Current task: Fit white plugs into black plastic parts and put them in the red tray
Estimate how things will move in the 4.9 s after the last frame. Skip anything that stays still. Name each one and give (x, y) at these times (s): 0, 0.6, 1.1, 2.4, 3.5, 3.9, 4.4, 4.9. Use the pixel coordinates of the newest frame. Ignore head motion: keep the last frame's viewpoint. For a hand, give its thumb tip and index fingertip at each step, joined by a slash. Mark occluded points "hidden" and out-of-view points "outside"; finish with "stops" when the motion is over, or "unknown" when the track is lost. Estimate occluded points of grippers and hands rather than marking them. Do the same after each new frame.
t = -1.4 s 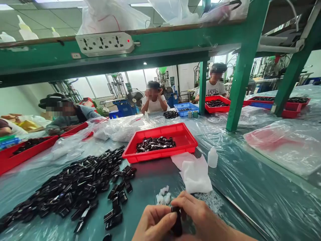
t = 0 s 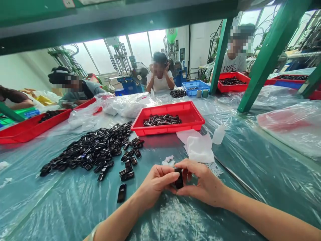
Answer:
black plastic part: (179, 178) (177, 182) (177, 180) (177, 181) (177, 183) (176, 185) (173, 180) (163, 126)
left hand: (181, 174)/(183, 185) (178, 177)/(183, 185) (179, 176)/(183, 184) (178, 176)/(183, 185) (179, 180)/(177, 189) (179, 182)/(178, 187) (177, 178)/(178, 184) (164, 119)/(166, 122)
right hand: (178, 195)/(174, 172) (176, 199)/(174, 179) (175, 195)/(171, 176) (175, 196)/(170, 177) (176, 194)/(169, 179) (175, 193)/(168, 177) (177, 192)/(168, 165) (180, 183)/(170, 170)

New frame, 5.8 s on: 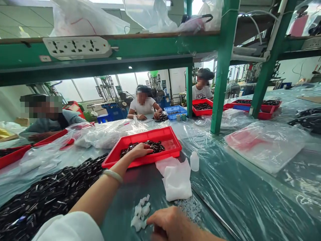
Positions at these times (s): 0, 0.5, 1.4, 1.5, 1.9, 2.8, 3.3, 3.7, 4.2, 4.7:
black plastic part: outside outside outside outside (159, 215) (157, 209) (150, 209) (148, 210) (156, 222) (165, 231)
translucent squeeze bottle: (195, 161) (195, 161) (195, 161) (195, 161) (195, 161) (195, 161) (195, 161) (198, 166) (183, 174) (166, 199)
right hand: (156, 239)/(147, 229) (158, 240)/(153, 235) outside/(149, 234) outside/(147, 231) (157, 220)/(151, 212) (155, 226)/(145, 222) (168, 198)/(166, 187) (193, 157)/(203, 147) (182, 178)/(178, 163) (178, 189)/(159, 187)

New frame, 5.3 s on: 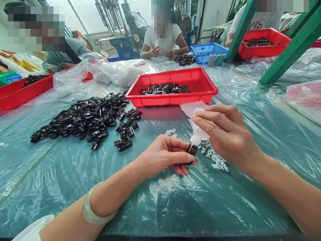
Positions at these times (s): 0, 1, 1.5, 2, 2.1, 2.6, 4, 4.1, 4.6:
black plastic part: (192, 152) (191, 152) (193, 154) (193, 153) (193, 153) (191, 150) (156, 122) (161, 127) (178, 143)
translucent squeeze bottle: (201, 127) (201, 128) (201, 127) (201, 128) (202, 127) (208, 120) (238, 109) stops
small white plug: hidden hidden hidden hidden hidden hidden hidden (169, 146) (188, 127)
left hand: (197, 159)/(198, 158) (196, 157)/(198, 158) (199, 160)/(200, 162) (198, 160)/(201, 161) (197, 160)/(200, 160) (197, 157)/(197, 151) (161, 118)/(160, 123) (167, 124)/(165, 128) (184, 142)/(184, 146)
right hand: (204, 127)/(190, 122) (207, 126)/(191, 125) (207, 127)/(192, 123) (214, 124)/(192, 125) (215, 123)/(192, 125) (210, 122)/(201, 108) (183, 146)/(177, 147) (176, 149)/(172, 151) (191, 133)/(188, 130)

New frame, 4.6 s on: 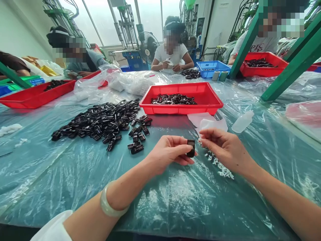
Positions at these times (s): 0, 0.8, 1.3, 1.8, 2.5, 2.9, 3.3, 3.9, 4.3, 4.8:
black plastic part: (191, 148) (196, 155) (196, 157) (195, 156) (191, 149) (193, 152) (199, 158) (197, 156) stops
small white plug: (199, 135) (197, 147) (196, 150) (195, 150) hidden hidden hidden hidden hidden hidden
tiny white plug: hidden hidden hidden hidden hidden (202, 144) (200, 147) (197, 149) stops
left hand: (196, 147)/(196, 151) (202, 157)/(201, 158) (201, 160)/(201, 161) (200, 157)/(200, 159) (190, 137)/(195, 149) (198, 149)/(198, 154) (205, 159)/(204, 160) (203, 157)/(201, 156) (202, 157)/(203, 157) (201, 157)/(201, 159)
right hand: (201, 140)/(198, 137) (202, 149)/(197, 152) (202, 152)/(196, 157) (200, 152)/(193, 156) (209, 152)/(208, 159) (205, 144)/(205, 150) (203, 149)/(204, 148) (202, 152)/(198, 151) stops

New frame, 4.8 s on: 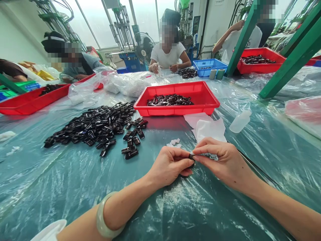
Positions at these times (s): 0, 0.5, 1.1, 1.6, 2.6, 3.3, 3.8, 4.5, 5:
black plastic part: (192, 160) (190, 158) (188, 155) hidden hidden hidden hidden hidden hidden
black plastic part: hidden hidden hidden hidden (162, 146) (187, 148) (186, 152) (182, 152) (182, 152)
left hand: (197, 162)/(197, 164) (195, 158)/(195, 160) (192, 149)/(192, 154) (174, 92)/(171, 96) (163, 151)/(168, 151) (188, 142)/(193, 152) (188, 145)/(193, 155) (185, 146)/(189, 154) (184, 149)/(189, 154)
right hand: (197, 155)/(192, 157) (197, 152)/(190, 150) (198, 147)/(189, 144) (193, 150)/(185, 147) (192, 156)/(185, 149) (197, 152)/(187, 140) (196, 155)/(186, 144) (233, 140)/(245, 149) (234, 138)/(240, 143)

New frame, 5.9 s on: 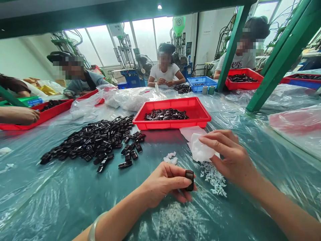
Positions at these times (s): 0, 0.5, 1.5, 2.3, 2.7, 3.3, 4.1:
black plastic part: (189, 180) (192, 185) (191, 187) (192, 187) (192, 187) (192, 187) (168, 156)
translucent squeeze bottle: (205, 145) (201, 155) (201, 156) (202, 156) (202, 156) (213, 141) (229, 135)
left hand: (195, 182)/(197, 184) (196, 186)/(198, 191) (197, 189)/(199, 196) (197, 191)/(200, 193) (196, 189)/(199, 193) (197, 196)/(200, 192) (172, 152)/(175, 157)
right hand: (211, 147)/(199, 140) (205, 157)/(193, 155) (204, 161)/(193, 160) (206, 157)/(194, 161) (205, 160)/(194, 162) (212, 143)/(207, 130) (204, 145)/(202, 143)

